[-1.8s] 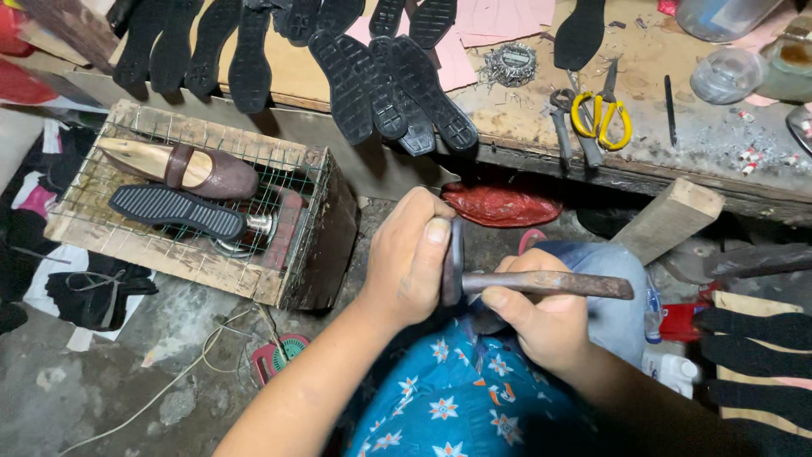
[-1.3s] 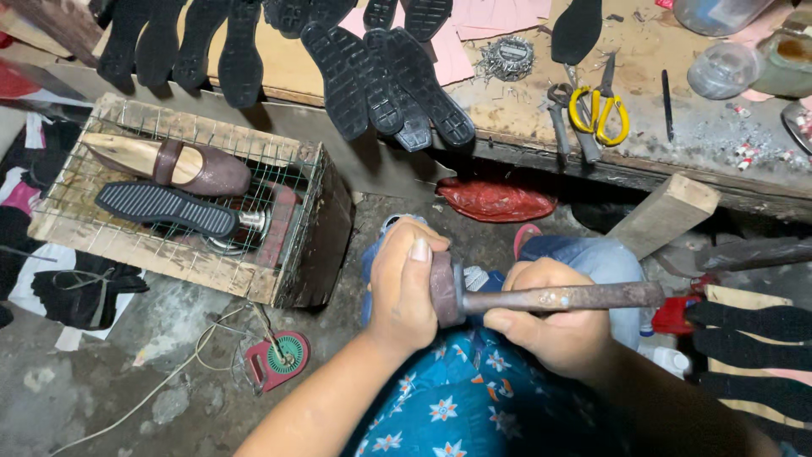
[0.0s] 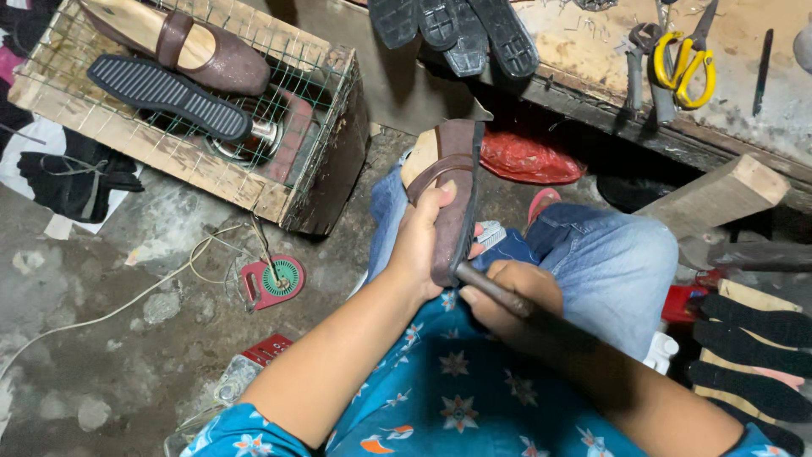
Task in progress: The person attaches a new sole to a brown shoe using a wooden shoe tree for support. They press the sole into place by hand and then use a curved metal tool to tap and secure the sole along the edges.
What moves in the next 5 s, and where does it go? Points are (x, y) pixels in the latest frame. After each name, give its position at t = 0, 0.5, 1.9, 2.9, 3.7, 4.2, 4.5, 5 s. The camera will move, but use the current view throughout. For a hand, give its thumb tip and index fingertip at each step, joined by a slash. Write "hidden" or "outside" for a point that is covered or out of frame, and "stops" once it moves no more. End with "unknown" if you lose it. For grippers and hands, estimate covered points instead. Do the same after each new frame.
brown shoe with black sole on wooden last: (452, 201) (442, 207) (441, 199) (527, 216) (511, 206) (503, 204) (520, 204) (517, 203)
curved metal cobbler's hammer: (520, 308) (506, 299) (532, 246) (627, 263) (604, 220) (573, 193) (608, 259) (582, 251)
left hand: (445, 188)/(457, 189) (424, 208)/(462, 216) (436, 215)/(434, 179) (485, 171)/(473, 163) (478, 166)/(468, 160) (482, 167)/(466, 157) (476, 190)/(456, 171) (473, 196)/(457, 176)
right hand: (469, 302)/(492, 309) (457, 305)/(482, 306) (474, 244)/(477, 245) (592, 267)/(608, 244) (552, 240)/(560, 235) (521, 213)/(535, 208) (564, 268)/(550, 249) (536, 254)/(541, 266)

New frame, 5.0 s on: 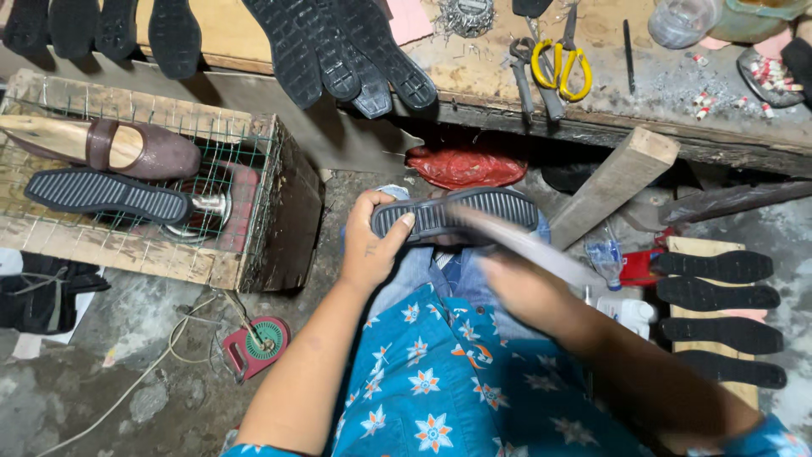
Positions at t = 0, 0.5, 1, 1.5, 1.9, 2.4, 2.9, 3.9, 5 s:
brown shoe with black sole on wooden last: (450, 216) (452, 219) (450, 221) (456, 217) (453, 220) (460, 218) (464, 219) (479, 222) (476, 217)
curved metal cobbler's hammer: (518, 245) (477, 236) (484, 226) (535, 202) (540, 223) (594, 161) (578, 200) (600, 203) (555, 224)
left hand: (409, 219)/(391, 205) (405, 213)/(392, 201) (403, 214)/(388, 204) (409, 211)/(393, 202) (406, 216)/(391, 206) (444, 253)/(427, 199) (438, 253)/(431, 204) (460, 246)/(473, 189) (454, 250)/(463, 192)
right hand: (478, 259)/(488, 267) (480, 274)/(495, 249) (504, 277)/(517, 266) (526, 272)/(526, 268) (508, 282)/(507, 267) (579, 257)/(574, 244) (570, 286)/(559, 283) (594, 277)/(587, 277) (558, 307)/(566, 314)

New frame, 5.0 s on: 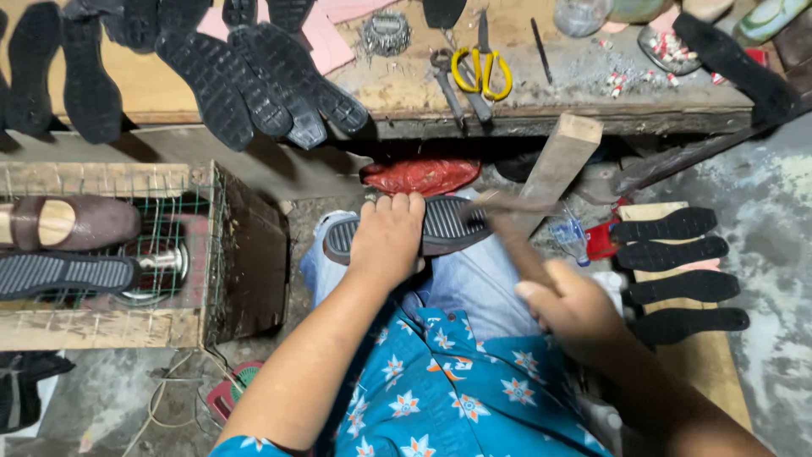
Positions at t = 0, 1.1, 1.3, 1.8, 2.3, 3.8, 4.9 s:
brown shoe with black sole on wooden last: (429, 226) (405, 233) (403, 233) (413, 230) (405, 237) (370, 295) (370, 289)
curved metal cobbler's hammer: (505, 218) (448, 215) (471, 248) (403, 236) (485, 213) (411, 226) (440, 230)
left hand: (414, 261)/(411, 204) (374, 269)/(353, 223) (378, 270)/(357, 226) (375, 266)/(353, 223) (377, 270)/(357, 227) (353, 228)/(356, 256) (352, 223)/(351, 250)
right hand: (522, 298)/(533, 302) (489, 292)/(491, 293) (451, 289)/(471, 285) (440, 291)/(455, 291) (441, 291)/(438, 278) (387, 255)/(388, 254) (385, 277)/(397, 262)

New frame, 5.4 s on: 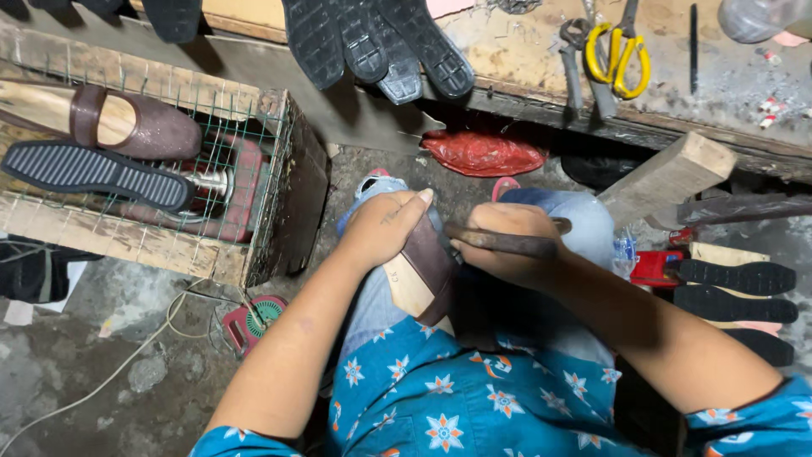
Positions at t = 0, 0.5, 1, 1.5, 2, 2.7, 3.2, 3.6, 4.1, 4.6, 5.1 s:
brown shoe with black sole on wooden last: (429, 269) (429, 274) (431, 280) (436, 273) (450, 301) (456, 279) (446, 266) (442, 260) (410, 288) (405, 238) (386, 200)
curved metal cobbler's hammer: (501, 242) (535, 198) (493, 234) (490, 225) (548, 284) (590, 319) (596, 314) (584, 307) (519, 321) (542, 332) (490, 292)
left hand: (427, 197)/(422, 220) (426, 194)/(425, 207) (419, 200)/(414, 218) (426, 200)/(423, 212) (446, 290)/(440, 230) (465, 310)/(478, 234) (462, 315)/(485, 248) (462, 307)/(478, 235) (353, 304)/(419, 278) (401, 283)/(416, 237) (375, 227)/(389, 200)
right hand: (461, 252)/(470, 246) (451, 253)/(465, 244) (451, 245)/(469, 240) (448, 235)/(464, 221) (493, 290)/(496, 280) (518, 315)/(545, 302) (519, 308)/(553, 295) (497, 309)/(529, 294) (467, 346)/(492, 323) (477, 321)/(508, 312) (443, 279)/(472, 280)

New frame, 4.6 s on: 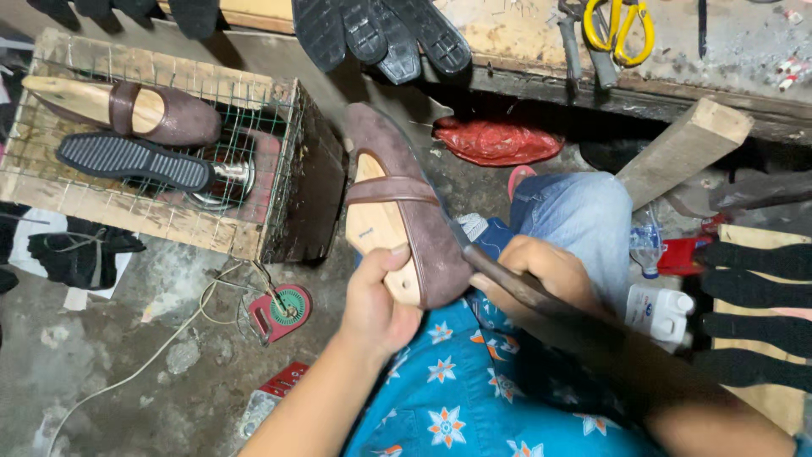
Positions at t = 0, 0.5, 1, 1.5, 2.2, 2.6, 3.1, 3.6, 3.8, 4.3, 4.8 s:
brown shoe with black sole on wooden last: (403, 209) (391, 180) (403, 176) (402, 175) (402, 177) (384, 201) (387, 243) (385, 239) (386, 240) (399, 262) (406, 254)
curved metal cobbler's hammer: (539, 300) (494, 268) (506, 241) (502, 239) (492, 223) (479, 239) (482, 244) (469, 238) (467, 252) (489, 286) (461, 206)
left hand: (399, 252)/(415, 211) (380, 206)/(394, 181) (392, 207)/(409, 184) (391, 211)/(407, 183) (395, 225)/(404, 191) (383, 247)/(395, 217) (372, 166)/(357, 167) (369, 168)/(354, 167) (369, 170)/(357, 170) (387, 200)/(364, 187) (400, 193)/(371, 182)
right hand: (475, 290)/(505, 280) (447, 256)/(475, 256) (462, 247)/(483, 249) (459, 248)/(482, 246) (449, 233)/(472, 232) (443, 263)/(455, 237) (453, 264)/(445, 249) (427, 263)/(444, 256) (425, 265)/(448, 262) (447, 296)/(464, 290) (433, 255)/(436, 250)

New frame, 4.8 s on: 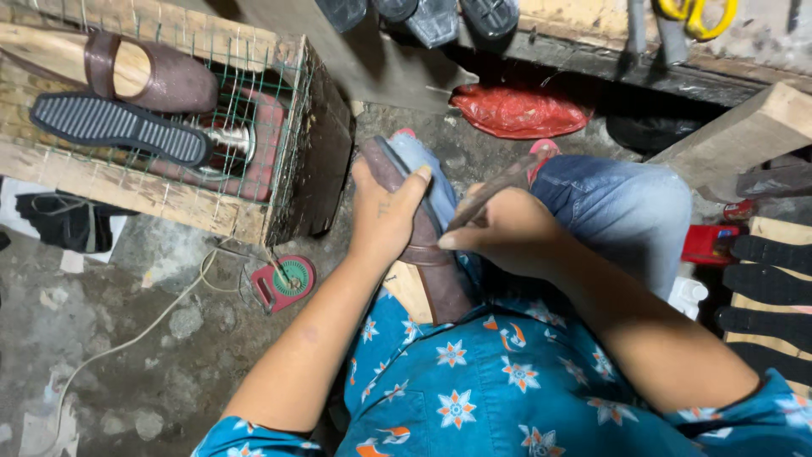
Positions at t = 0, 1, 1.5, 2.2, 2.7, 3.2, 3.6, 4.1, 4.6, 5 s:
brown shoe with black sole on wooden last: (424, 241) (423, 238) (429, 243) (473, 289) (467, 278) (467, 290) (425, 309) (394, 249) (392, 234) (399, 198)
curved metal cobbler's hammer: (488, 193) (503, 196) (474, 117) (597, 268) (587, 241) (604, 281) (529, 387) (517, 302) (527, 273) (539, 284)
left hand: (421, 175)/(387, 159) (384, 128)/(405, 149) (392, 131)/(412, 152) (449, 198)/(475, 235) (452, 212)/(478, 229) (440, 226)/(477, 195) (344, 285)/(396, 281) (374, 269)/(419, 270) (384, 222)/(414, 223) (402, 195)/(421, 202)
right hand: (454, 247)/(457, 239) (448, 220)/(468, 216) (421, 156)/(435, 153) (519, 288)/(546, 277) (523, 277)/(546, 268) (508, 315)/(544, 302) (456, 409)/(473, 380) (468, 325)/(468, 312) (486, 294)/(481, 284) (482, 295)/(501, 292)

